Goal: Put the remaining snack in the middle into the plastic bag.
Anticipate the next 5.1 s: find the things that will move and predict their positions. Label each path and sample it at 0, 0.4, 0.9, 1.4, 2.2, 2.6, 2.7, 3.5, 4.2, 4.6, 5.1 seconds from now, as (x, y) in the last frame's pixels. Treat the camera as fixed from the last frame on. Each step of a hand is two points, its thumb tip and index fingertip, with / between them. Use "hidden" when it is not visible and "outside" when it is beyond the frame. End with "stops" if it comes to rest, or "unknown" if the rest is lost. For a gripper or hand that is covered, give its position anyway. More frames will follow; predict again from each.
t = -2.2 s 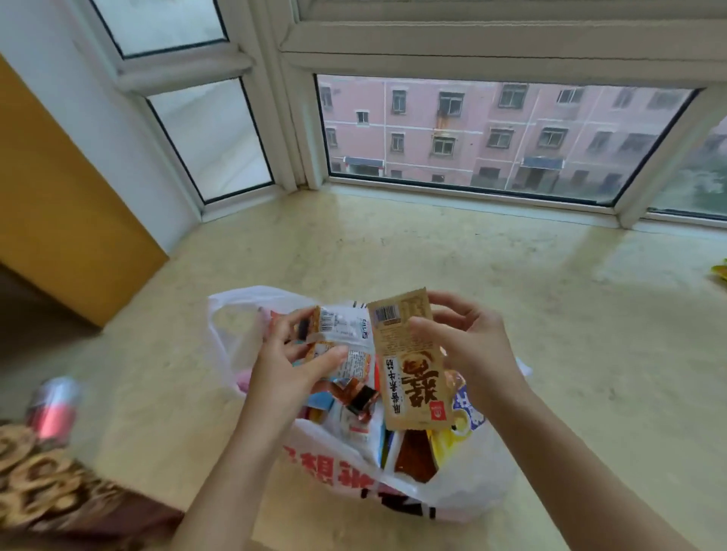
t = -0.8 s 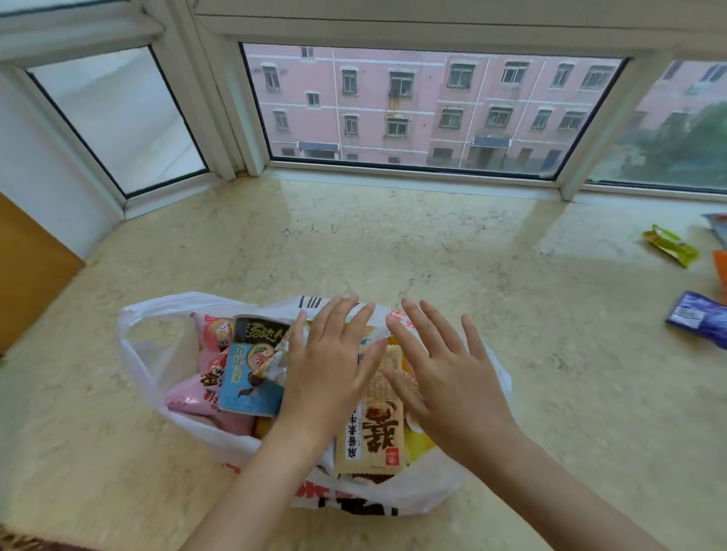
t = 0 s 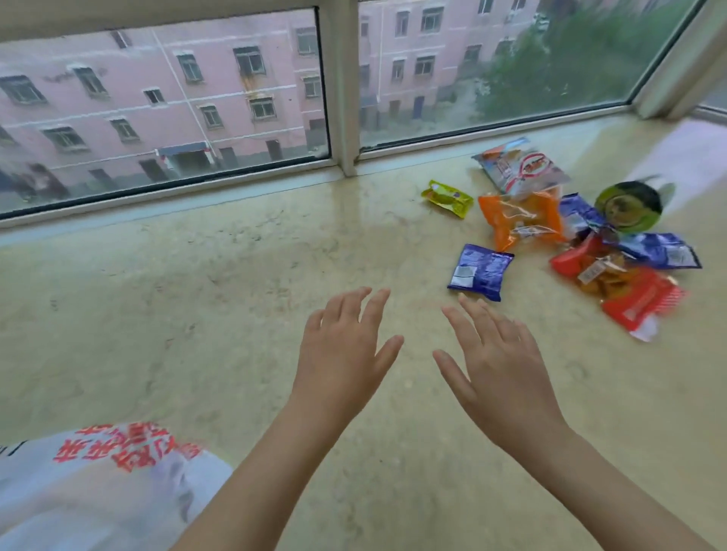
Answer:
dark blue snack packet: (480, 272) (480, 272) (487, 264) (506, 292) (442, 324) (376, 342) (356, 343) outside (23, 497) (18, 469) (18, 469)
red bag of chips: (616, 284) (616, 284) (616, 284) (606, 281) (527, 333) (465, 341) (444, 339) outside outside outside outside
white plastic shopping bag: (108, 494) (108, 494) (108, 494) (108, 494) (108, 494) (108, 494) (108, 494) (108, 494) (108, 494) (108, 494) outside
left hand: (397, 336)/(377, 301) (506, 298)/(491, 262) (507, 266)/(499, 255) (534, 290)/(498, 254) (451, 320)/(439, 292) (377, 342)/(359, 311) (355, 345)/(335, 312) outside outside outside outside
right hand: (442, 351)/(451, 313) (543, 317)/(551, 296) (586, 309)/(594, 291) (595, 278)/(632, 251) (538, 325)/(537, 305) (470, 336)/(470, 297) (447, 336)/(446, 291) outside outside outside outside

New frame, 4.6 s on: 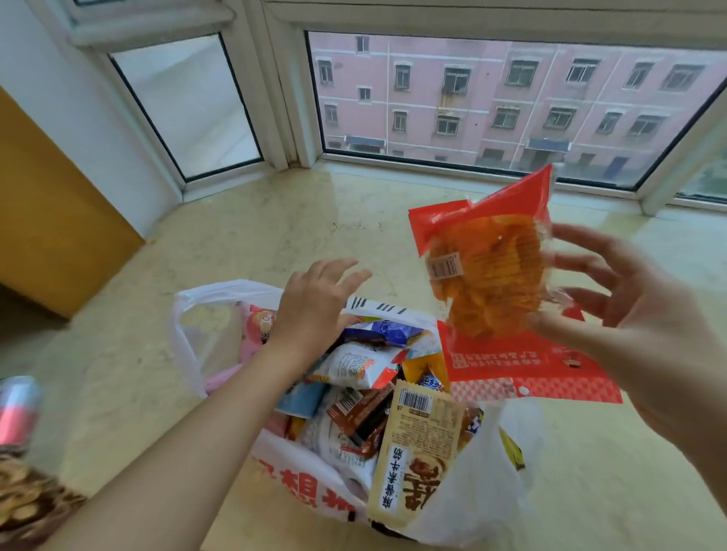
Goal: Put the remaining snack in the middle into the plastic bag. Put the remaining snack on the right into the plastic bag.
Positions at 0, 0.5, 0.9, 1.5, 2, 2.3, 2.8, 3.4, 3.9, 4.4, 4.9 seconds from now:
red bag of chips: (502, 293) (390, 347) (351, 337) (395, 322) (388, 316) (393, 327) (393, 327) (393, 327) (393, 327) (393, 327) hidden
white plastic shopping bag: (358, 415) (363, 422) (368, 413) (350, 404) (337, 392) (342, 385) stops
left hand: (348, 322)/(362, 276) (341, 289)/(351, 292) (335, 272)/(348, 278) (347, 285)/(363, 289) (345, 276)/(353, 284) (360, 285)/(369, 276) (423, 380)/(434, 321) outside outside outside outside
right hand: (528, 332)/(548, 223) (437, 374)/(382, 334) (355, 344)/(328, 340) (413, 378)/(364, 317) (361, 346)/(356, 310) (376, 354)/(386, 319) (495, 456)/(506, 391) unknown

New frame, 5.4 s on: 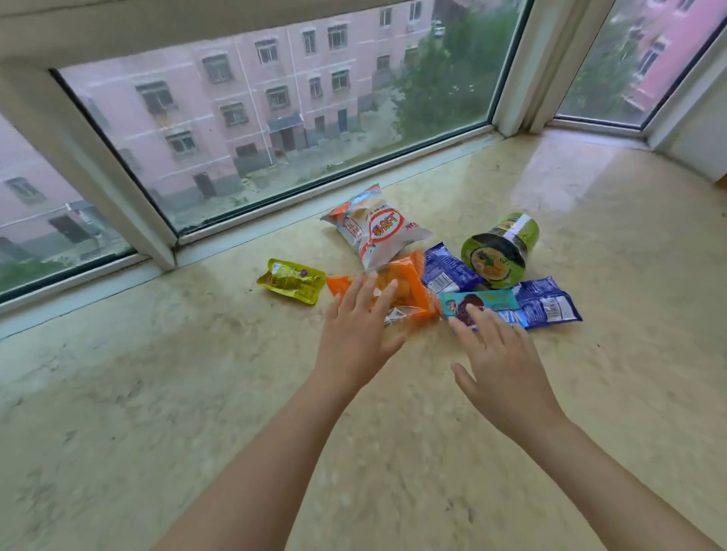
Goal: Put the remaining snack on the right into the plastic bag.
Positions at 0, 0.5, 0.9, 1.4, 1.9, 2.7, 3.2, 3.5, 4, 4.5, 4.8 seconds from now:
orange bag of chips: (386, 291) (363, 305) (364, 328) (366, 342) (356, 365) (302, 420) (261, 457) (238, 527) outside hidden hidden
teal chocolate biscuit packet: (479, 306) (456, 331) (435, 349) (435, 349) (414, 384) (382, 408) (349, 448) (333, 504) outside outside hidden
dark blue snack packet: (545, 303) (545, 303) (540, 302) (514, 325) (459, 380) (395, 441) (376, 473) (361, 534) outside outside hidden
left hand: (408, 326)/(394, 273) (384, 352)/(370, 321) (365, 341)/(360, 310) (375, 358)/(367, 315) (364, 387)/(344, 336) (315, 447)/(256, 382) (239, 492)/(223, 453) outside/(178, 518) outside unknown
right hand: (461, 380)/(462, 331) (428, 393)/(433, 362) (476, 331)/(495, 297) (469, 340)/(487, 316) (448, 383)/(461, 340) (388, 429)/(409, 388) (363, 466)/(382, 413) (348, 536)/(366, 470) outside unknown

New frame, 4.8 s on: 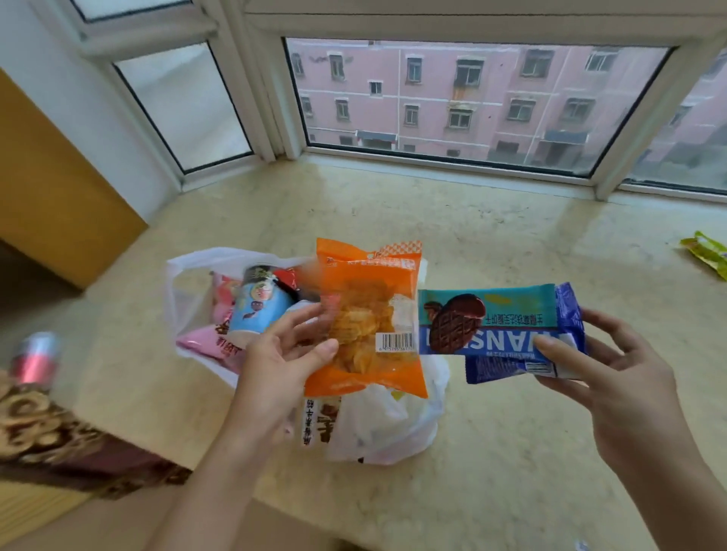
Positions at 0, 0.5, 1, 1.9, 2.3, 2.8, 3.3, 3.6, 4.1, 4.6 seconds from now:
tan snack packet: (321, 418) (321, 418) (321, 418) (321, 418) (321, 418) (321, 418) (336, 395) (327, 392) (325, 382) (325, 382)
orange bag of chips: (367, 319) (263, 307) (278, 323) stops
teal chocolate biscuit packet: (491, 320) (325, 283) (311, 306) (298, 311) (251, 369) hidden hidden hidden hidden hidden
dark blue snack packet: (536, 347) (340, 304) (328, 320) (321, 323) (263, 356) hidden hidden hidden hidden hidden
white plastic shopping bag: (312, 358) (312, 358) (312, 358) (318, 357) (328, 349) (334, 360) (341, 356) (338, 356) (329, 348) (329, 348)
left hand: (335, 346)/(326, 306) (249, 321)/(233, 291) (233, 326)/(221, 316) (229, 376)/(237, 386) (223, 379)/(231, 394) (234, 388)/(228, 377) (284, 460)/(276, 448) (284, 431)/(294, 447) (301, 388)/(308, 357) (307, 386)/(316, 324)
right hand: (546, 342)/(568, 307) (338, 299)/(365, 268) (324, 314)/(347, 292) (319, 319)/(336, 293) (262, 387)/(265, 357) (294, 373)/(294, 337) (329, 467)/(320, 392) (332, 418)/(325, 352) (341, 389)/(342, 351) (351, 417)/(365, 354)

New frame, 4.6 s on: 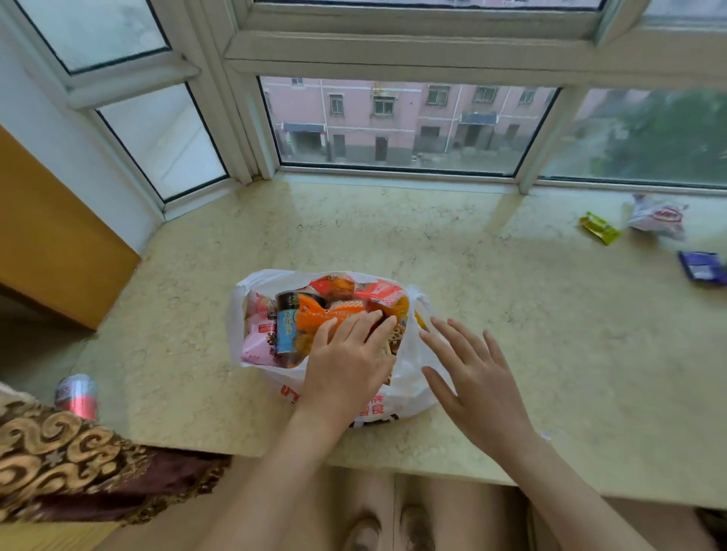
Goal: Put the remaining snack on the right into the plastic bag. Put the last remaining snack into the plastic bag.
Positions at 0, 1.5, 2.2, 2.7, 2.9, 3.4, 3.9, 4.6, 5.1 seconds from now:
dark blue snack packet: (703, 267) (703, 267) (703, 267) (703, 267) (703, 267) (703, 267) (694, 269) (640, 296) (633, 301)
white Oishi snack bag: (658, 216) (658, 216) (658, 216) (658, 216) (658, 216) (660, 220) (661, 234) (625, 263) (630, 264)
green instant noodle cup: hidden outside outside outside outside outside outside (693, 282) (690, 286)
left hand: (390, 357)/(388, 319) outside outside (666, 258)/(665, 232) (675, 245)/(680, 215) (678, 242)/(682, 214) (677, 253)/(680, 225) (637, 284)/(631, 246) (645, 268)/(611, 239)
right hand: (430, 367)/(425, 331) outside outside (714, 278)/(718, 271) (709, 275)/(722, 259) (700, 262)/(720, 250) (705, 259)/(723, 255) (674, 299)/(683, 285) (681, 282)/(707, 268)

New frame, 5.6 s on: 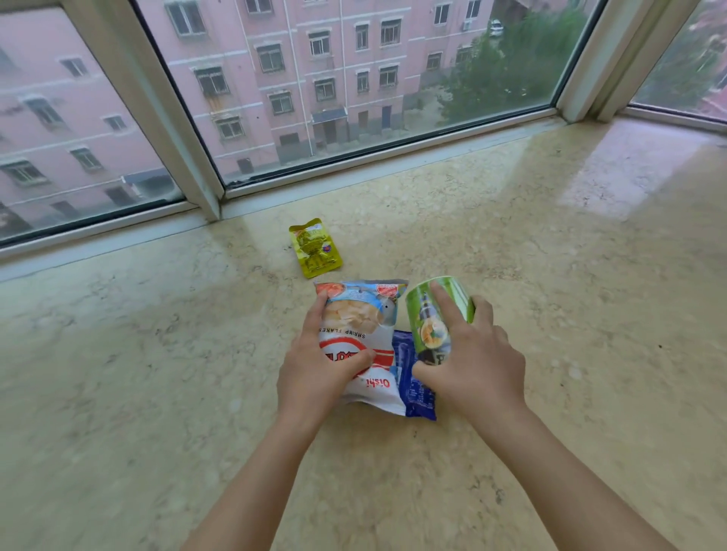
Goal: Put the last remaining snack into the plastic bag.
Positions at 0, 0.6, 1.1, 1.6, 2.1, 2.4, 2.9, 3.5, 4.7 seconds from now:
white Oishi snack bag: (358, 343) outside outside hidden hidden hidden hidden hidden hidden
green instant noodle cup: (438, 322) outside hidden hidden hidden hidden hidden hidden hidden
left hand: (373, 352)/(331, 289) outside outside unknown
right hand: (419, 364)/(436, 282) outside unknown

